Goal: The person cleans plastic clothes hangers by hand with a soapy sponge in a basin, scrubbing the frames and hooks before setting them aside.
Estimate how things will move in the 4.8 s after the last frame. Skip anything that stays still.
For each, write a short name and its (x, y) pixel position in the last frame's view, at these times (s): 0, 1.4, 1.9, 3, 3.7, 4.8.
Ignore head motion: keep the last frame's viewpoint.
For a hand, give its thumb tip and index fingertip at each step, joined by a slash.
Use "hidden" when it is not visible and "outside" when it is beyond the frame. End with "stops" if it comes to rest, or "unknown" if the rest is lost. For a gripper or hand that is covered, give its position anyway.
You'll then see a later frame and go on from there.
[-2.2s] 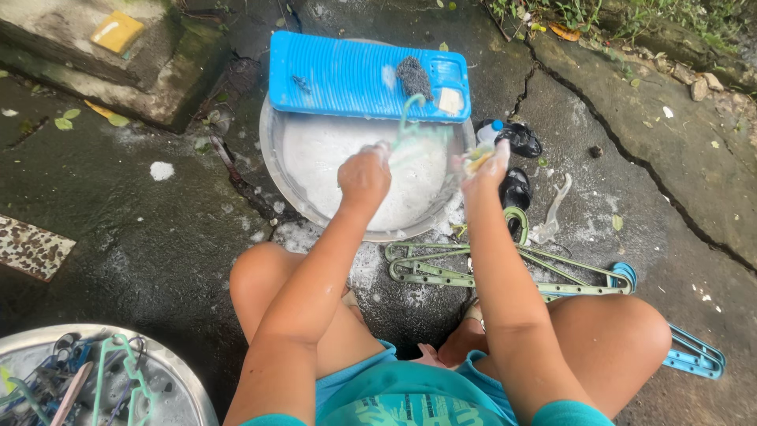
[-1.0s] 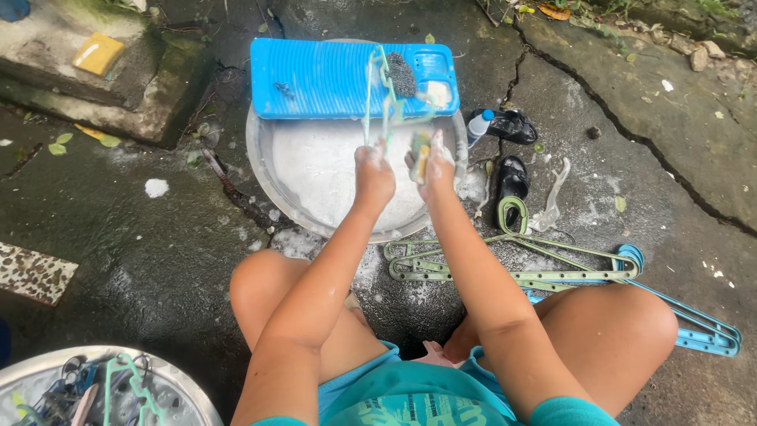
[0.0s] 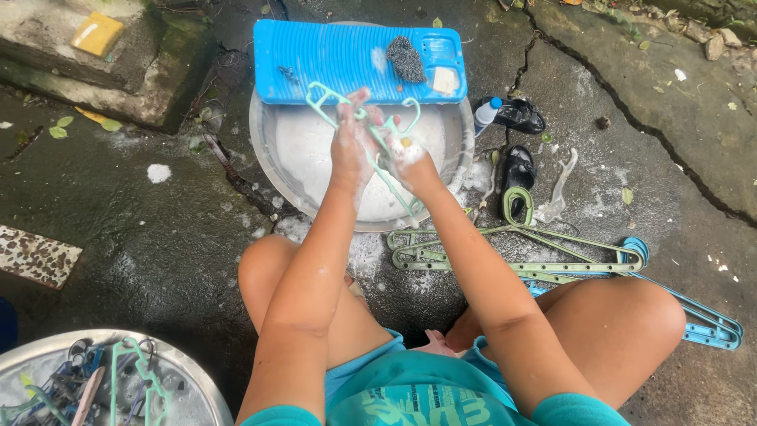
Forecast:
small mint green hanger: (369, 140) (245, 176) outside hidden hidden hidden
small mint green hanger: hidden hidden hidden hidden (353, 198) (426, 158)
yellow and green sponge: (403, 146) (387, 151) (386, 160) hidden (402, 207) (421, 184)
left hand: (345, 108)/(365, 93) (283, 143)/(281, 141) (99, 256)/(104, 259) (378, 227)/(373, 207) (357, 210)/(347, 204) (402, 170)/(400, 177)
right hand: (389, 147)/(391, 149) (368, 144)/(371, 137) (365, 159)/(369, 158) (408, 219)/(412, 214) (399, 196)/(398, 191) (429, 165)/(425, 154)

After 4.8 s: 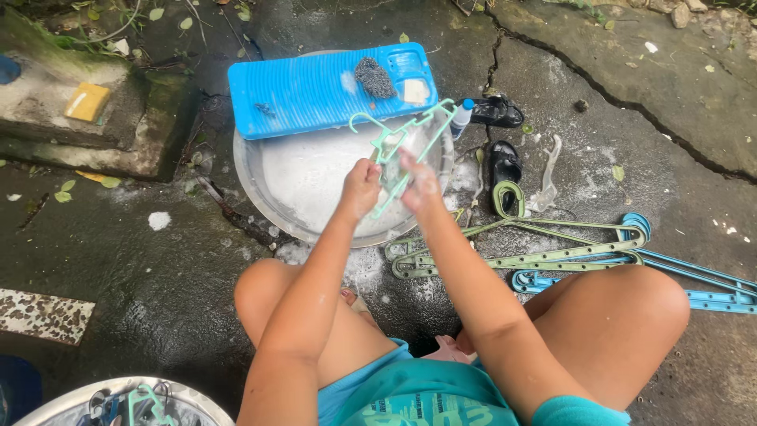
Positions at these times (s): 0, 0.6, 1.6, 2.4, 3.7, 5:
small mint green hanger: (402, 151) (383, 149) (400, 189) (396, 175) (389, 154) (303, 141)
yellow and green sponge: (402, 178) (424, 134) (415, 150) (409, 139) (426, 158) (401, 184)
left hand: (380, 166)/(379, 173) (371, 159)/(370, 149) (398, 182)/(401, 178) (385, 187)/(390, 181) (377, 166)/(381, 168) (319, 150)/(322, 146)
right hand: (407, 157)/(402, 148) (412, 148)/(431, 120) (407, 146)/(413, 135) (416, 111)/(408, 126) (440, 136)/(423, 140) (392, 179)/(392, 180)

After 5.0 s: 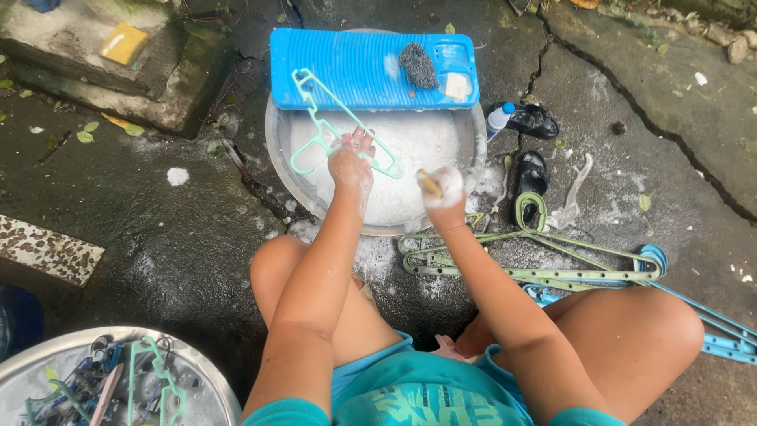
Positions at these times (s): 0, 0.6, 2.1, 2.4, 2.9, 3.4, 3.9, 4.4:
small mint green hanger: (337, 125) (289, 124) hidden hidden hidden hidden hidden hidden
yellow and green sponge: (431, 185) (409, 181) (412, 216) (411, 217) (413, 223) (411, 224) (408, 223) (409, 218)
left hand: (352, 137)/(356, 134) (306, 129)/(309, 121) (329, 159)/(303, 154) (380, 156)/(364, 146) (310, 99)/(296, 91) (388, 182)/(384, 178) (378, 220)/(378, 219) (380, 177)/(387, 165)
right hand: (422, 178)/(422, 179) (400, 179)/(401, 178) (409, 219)/(411, 215) (410, 219)/(409, 211) (412, 226)/(411, 216) (410, 226)/(411, 218) (407, 226)/(411, 223) (406, 218)/(408, 216)

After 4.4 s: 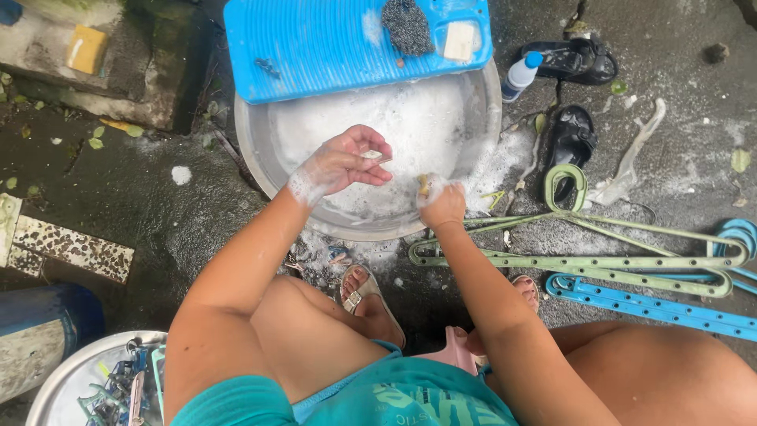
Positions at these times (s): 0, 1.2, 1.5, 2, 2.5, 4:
yellow and green sponge: (426, 187) (508, 250) (478, 243) (492, 226) (577, 135) hidden
large olive green hanger: (570, 245) (578, 240) (566, 224) (574, 224) (610, 170) (111, 101)
left hand: (369, 163)/(378, 143) (455, 281)/(451, 248) (465, 281)/(452, 238) (453, 268)/(440, 240) (475, 177)/(469, 177) (102, 142)/(164, 113)
right hand: (421, 189)/(426, 184) (494, 233)/(499, 230) (475, 221)/(472, 222) (496, 219)/(497, 212) (578, 135)/(572, 132) (381, 185)/(395, 171)

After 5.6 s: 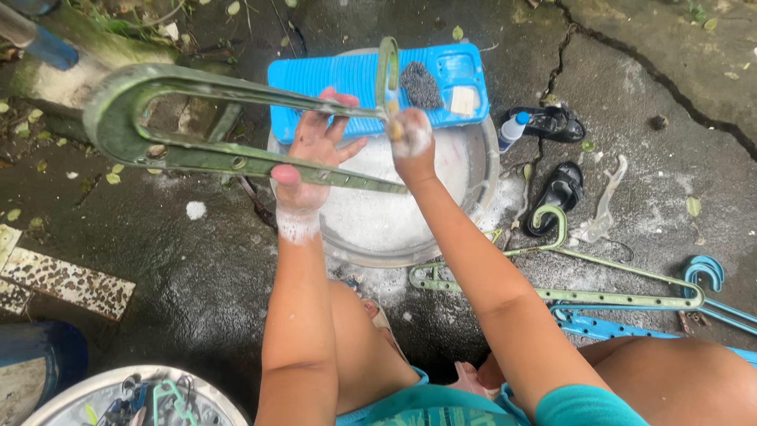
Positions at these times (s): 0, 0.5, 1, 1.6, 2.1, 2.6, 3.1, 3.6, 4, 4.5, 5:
yellow and green sponge: (397, 128) (427, 118) (454, 110) (449, 131) (454, 127) (459, 123) (463, 120) (432, 138) (590, 168) (498, 146) (422, 153)
large olive green hanger: (296, 133) (235, 136) (248, 136) (253, 133) (247, 132) (253, 122) (244, 115) (266, 128) (319, 143) (351, 144) (305, 153)
left hand: (272, 173)/(322, 90) (211, 161)/(230, 113) (213, 165)/(278, 148) (215, 163)/(276, 134) (206, 160)/(272, 139) (197, 156)/(271, 138) (210, 150)/(281, 129) (216, 159)/(275, 115) (249, 174)/(307, 119) (288, 169)/(347, 104) (268, 189)/(332, 112)
right hand: (393, 127)/(391, 119) (406, 240)/(408, 232) (444, 118)/(448, 87) (430, 121)/(447, 118) (423, 166)/(429, 157) (435, 170)/(435, 170) (454, 119)/(456, 114) (426, 128)/(436, 124) (593, 146)/(652, 138) (499, 144)/(511, 138) (415, 149)/(422, 144)

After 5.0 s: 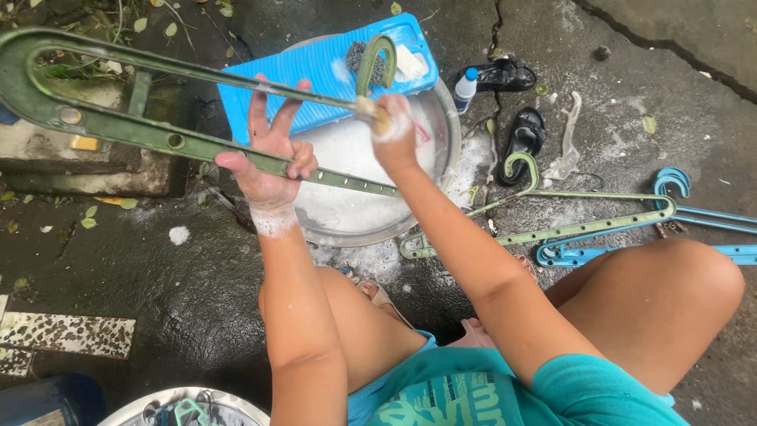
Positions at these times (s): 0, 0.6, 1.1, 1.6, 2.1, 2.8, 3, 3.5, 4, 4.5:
yellow and green sponge: (378, 116) (395, 135) (374, 130) (406, 93) (380, 101) (389, 70) (393, 56) (397, 79) (371, 73) (348, 99)
large olive green hanger: (248, 124) (246, 123) (242, 128) (249, 124) (260, 110) (250, 112) (256, 114) (259, 114) (259, 103) (270, 102)
left hand: (215, 162)/(269, 82) (197, 171)/(257, 85) (192, 175)/(254, 87) (198, 164)/(265, 82) (204, 151)/(276, 65) (201, 155)/(283, 69) (214, 155)/(295, 75) (212, 159)/(292, 77) (215, 144)/(273, 65) (235, 142)/(293, 70)
right hand: (371, 113)/(376, 107) (382, 130)/(381, 123) (370, 126)/(368, 119) (389, 91)/(400, 78) (380, 98)/(372, 95) (388, 67)/(375, 63) (392, 64)/(378, 57) (397, 78)/(382, 76) (366, 86)/(365, 65) (346, 99)/(338, 90)

